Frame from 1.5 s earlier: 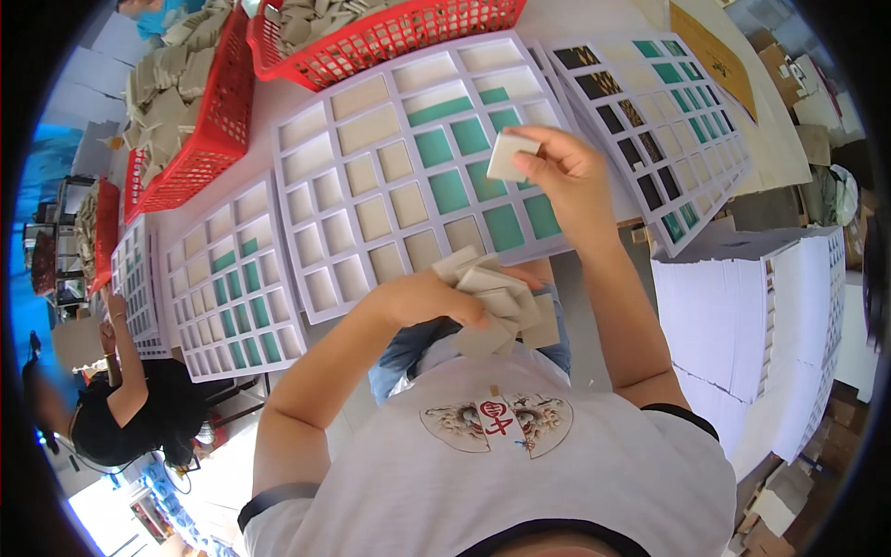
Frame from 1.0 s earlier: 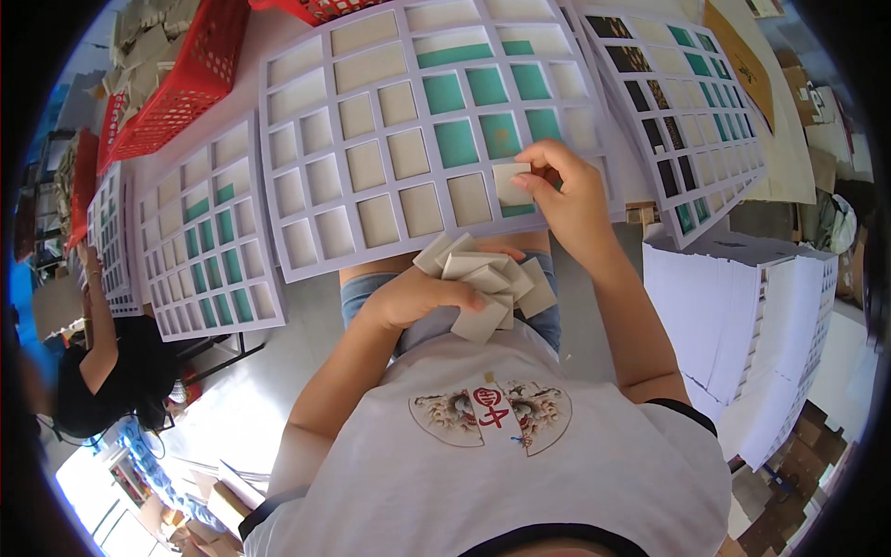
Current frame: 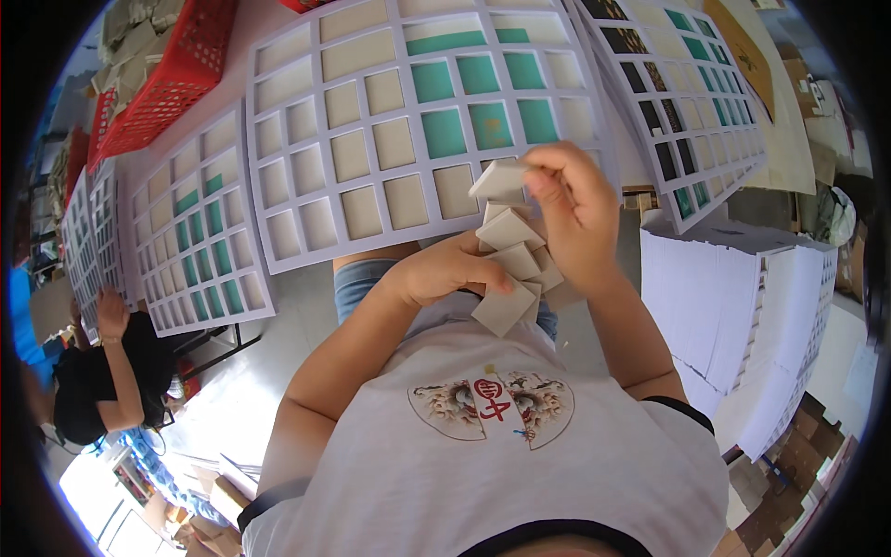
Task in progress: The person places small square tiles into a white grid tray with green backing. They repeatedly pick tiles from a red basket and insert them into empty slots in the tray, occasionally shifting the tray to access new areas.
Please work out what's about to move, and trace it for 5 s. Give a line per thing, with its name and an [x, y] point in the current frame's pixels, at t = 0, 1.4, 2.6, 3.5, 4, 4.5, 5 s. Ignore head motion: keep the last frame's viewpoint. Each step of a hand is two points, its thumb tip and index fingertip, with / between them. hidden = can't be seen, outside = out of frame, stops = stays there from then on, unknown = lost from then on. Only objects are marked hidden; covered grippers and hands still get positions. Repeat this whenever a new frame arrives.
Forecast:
bunch of beige tiles: [512, 267] [518, 271] [501, 281] [204, 394] [194, 404] [312, 279] [328, 291]
white grid tray: [195, 234] [195, 234] [195, 234] [171, 269] [177, 244] [448, 95] [420, 111]
square beige tile: [500, 181] [550, 175] [550, 175] [550, 175] hidden hidden hidden
square beige tile: hidden [522, 221] [588, 177] [526, 219] hidden hidden hidden
left hand: [510, 288]/[535, 250] [510, 276]/[532, 241] [486, 293]/[521, 247] [207, 417]/[187, 379] [198, 426]/[170, 375] [297, 315]/[307, 259] [329, 314]/[323, 261]
right hand: [535, 169]/[531, 159] [547, 208]/[541, 192] [566, 216]/[583, 171] [255, 303]/[290, 315] [307, 234]/[273, 234] [631, 185]/[627, 203] [355, 177]/[358, 158]

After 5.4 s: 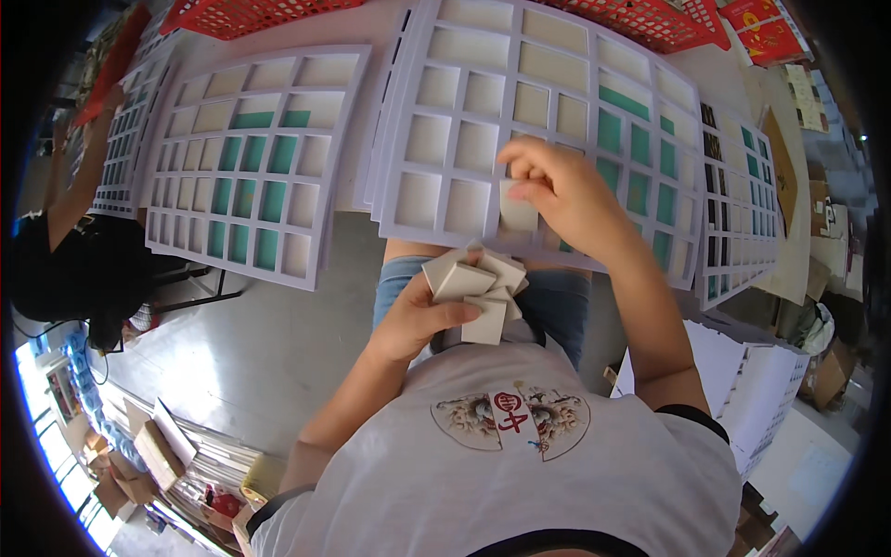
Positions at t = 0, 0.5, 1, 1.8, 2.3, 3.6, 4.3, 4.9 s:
bunch of beige tiles: [476, 290] [484, 292] [551, 316] [564, 316] [573, 305] [569, 325] [573, 311] [604, 329]
square beige tile: hidden hidden hidden [583, 248] [589, 229] stops
left hand: [472, 317]/[477, 257] [482, 315]/[492, 258] [547, 326]/[560, 295] [553, 321]/[569, 286] [563, 312]/[580, 280] [579, 344]/[578, 321] [589, 328]/[585, 307] [605, 340]/[609, 319]
right hand: [515, 190]/[508, 174] [538, 244]/[529, 221] [580, 201]/[584, 191] [594, 252]/[598, 248] [599, 231]/[598, 216] [646, 222]/[645, 211] [620, 263]/[629, 236] [661, 239]/[663, 229]

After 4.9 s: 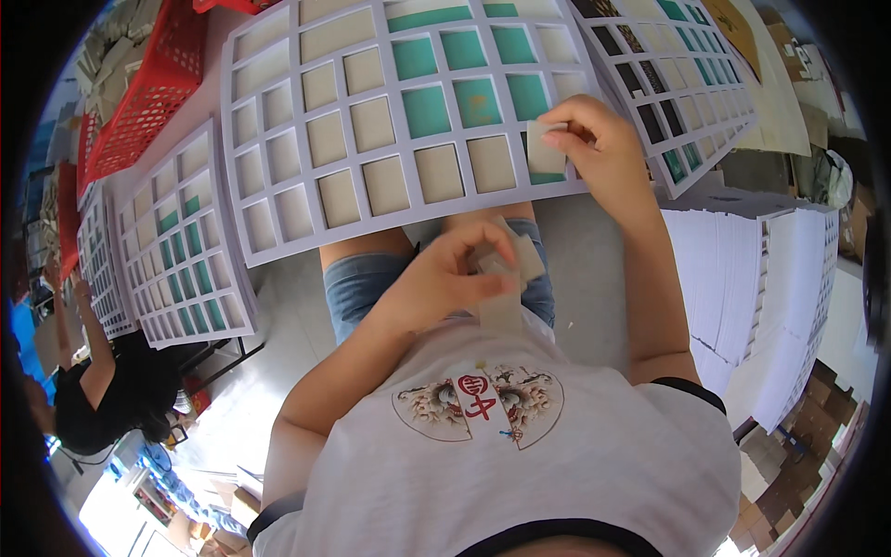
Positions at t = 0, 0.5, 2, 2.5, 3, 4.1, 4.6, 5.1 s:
bunch of beige tiles: [507, 276] [501, 277] [195, 340] [189, 341] [198, 406] [443, 210] [510, 230] [500, 242]
white grid tray: [174, 246] [174, 246] [174, 246] [174, 246] [202, 217] [404, 109] stops
square beige tile: hidden [522, 244] [586, 151] [490, 206] [490, 206] hidden hidden hidden
left hand: [512, 289]/[510, 262] [511, 284]/[506, 253] [192, 357]/[186, 357] [188, 357]/[181, 356] [198, 417]/[182, 403] [434, 229]/[433, 214] [513, 259]/[502, 201] [507, 258]/[498, 189]
right hand: [554, 138]/[550, 125] [538, 248]/[542, 227] [606, 161]/[603, 135] [314, 311]/[310, 266] [254, 254]/[241, 175] [614, 163]/[623, 146] [565, 212]/[578, 177] [571, 152]/[575, 127]

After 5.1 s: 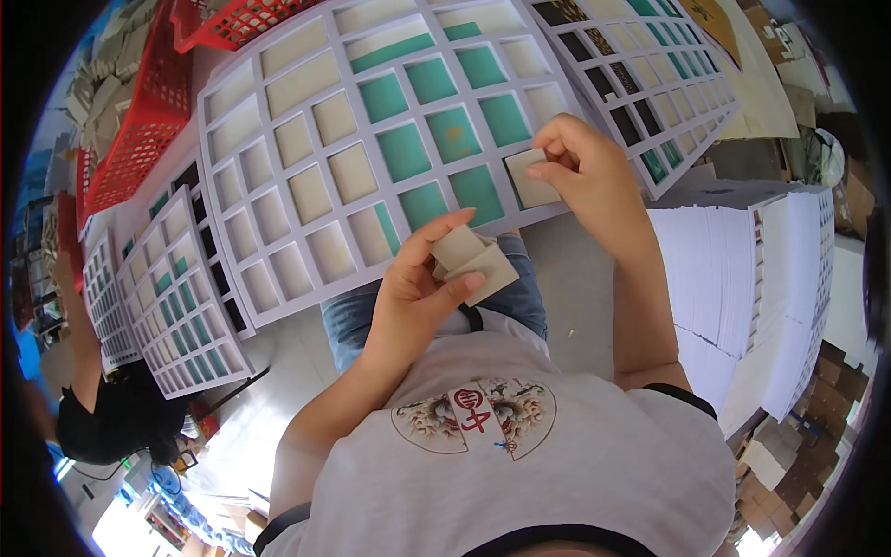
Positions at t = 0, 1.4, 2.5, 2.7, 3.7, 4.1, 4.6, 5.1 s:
bunch of beige tiles: [473, 263] [405, 248] [307, 267] [293, 269] hidden hidden hidden hidden
white grid tray: [376, 139] [376, 139] [376, 139] [376, 139] [376, 139] [376, 139] [376, 139] [334, 133]
square beige tile: [569, 166] [569, 166] [569, 166] [569, 166] [569, 166] [569, 166] [569, 166] [535, 157]
square beige tile: [532, 178] hidden hidden hidden [523, 182] [523, 182] [523, 182] [484, 173]
square beige tile: hidden [504, 184] hidden hidden hidden hidden [508, 185] [445, 194]
square beige tile: hidden hidden [454, 192] [453, 194] hidden hidden [466, 200] [398, 213]
square beige tile: hidden hidden hidden hidden [414, 203] [417, 221] [418, 217] [354, 234]
square beige tile: hidden hidden hidden hidden [344, 244] [351, 245] [351, 245] [310, 253]
left hand: [481, 278]/[468, 212] [401, 244]/[383, 218] [307, 269]/[279, 231] [287, 274]/[262, 245] [322, 251]/[318, 223] [289, 284]/[259, 262] [193, 318]/[187, 292] [201, 235]/[221, 221]
right hand: [541, 167]/[543, 141] [509, 200]/[511, 179] [437, 180]/[413, 176] [433, 192]/[416, 183] [397, 209]/[376, 187] [406, 222]/[376, 206] [575, 92]/[589, 72] [522, 105]/[513, 101]

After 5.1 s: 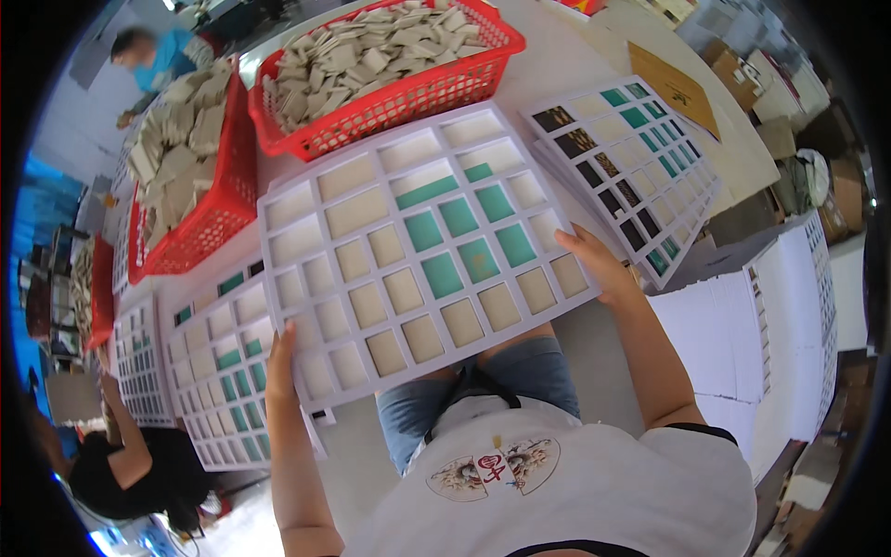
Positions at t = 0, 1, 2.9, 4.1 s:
bunch of beige tiles: hidden hidden [350, 56] [403, 297]
white grid tray: [415, 255] [564, 222] hidden [657, 183]
white grid tray: [230, 379] [230, 379] [307, 337] [408, 289]
square beige tile: [569, 274] [721, 319] hidden hidden
square beige tile: [536, 290] [693, 333] hidden hidden
square beige tile: [500, 306] [655, 351] hidden hidden
square beige tile: [462, 322] [614, 364] hidden hidden
square beige tile: [423, 338] [569, 375] hidden hidden
square beige tile: [386, 352] [527, 380] hidden hidden
left hand: [284, 325]/[295, 315] [405, 301]/[403, 276] [355, 417]/[348, 405] [410, 301]/[383, 264]
right hand: [557, 234]/[546, 227] [734, 298]/[732, 262] [366, 55]/[337, 44] [422, 330]/[401, 249]

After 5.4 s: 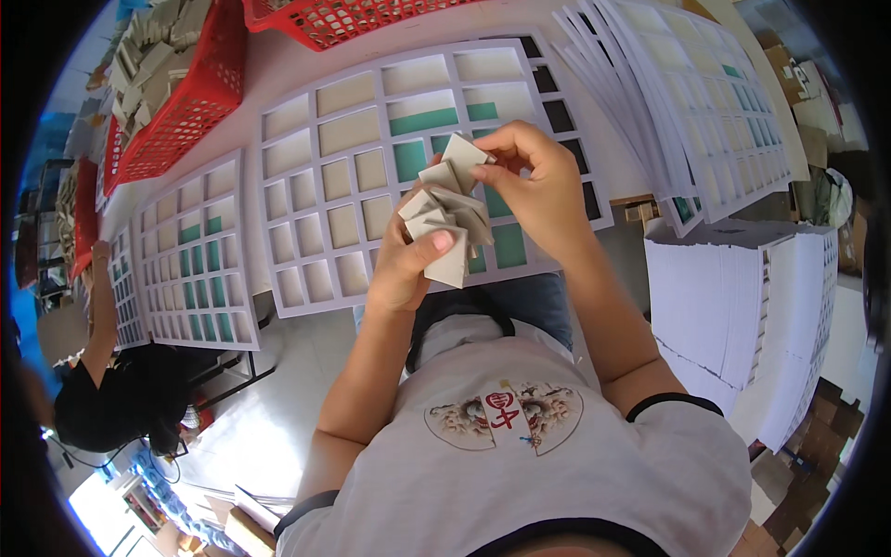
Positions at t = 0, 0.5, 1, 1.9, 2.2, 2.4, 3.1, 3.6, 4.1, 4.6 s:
bunch of beige tiles: [445, 223] [454, 280] [489, 306] [490, 313] [480, 330] [460, 338] [427, 331] [417, 331] [399, 339] [385, 333]
square beige tile: [464, 160] [554, 221] [545, 244] hidden hidden hidden [544, 238] stops
square beige tile: hidden hidden hidden [507, 243] hidden hidden hidden hidden [487, 254] hidden
square beige tile: hidden hidden hidden hidden [484, 274] [468, 249] [464, 246] [464, 246] [464, 246] hidden
square beige tile: hidden hidden hidden hidden hidden hidden [438, 298] [431, 257] [419, 262] hidden
square beige tile: hidden hidden hidden hidden hidden hidden hidden hidden [422, 312] [392, 261]
left hand: [447, 238]/[459, 189] [460, 313]/[470, 252] [496, 329]/[501, 280] [496, 344]/[504, 291] [490, 360]/[496, 302] [470, 361]/[473, 305] [433, 338]/[438, 290] [413, 330]/[429, 292] [403, 334]/[410, 298] [383, 330]/[392, 305]
right hand: [481, 168]/[476, 149] [570, 211]/[557, 189] [559, 246]/[549, 222] [527, 253]/[520, 246] [497, 266]/[490, 254] [483, 234]/[479, 226] [461, 283]/[445, 274] [439, 244]/[421, 237] [438, 301]/[424, 287] [399, 243]/[385, 237]

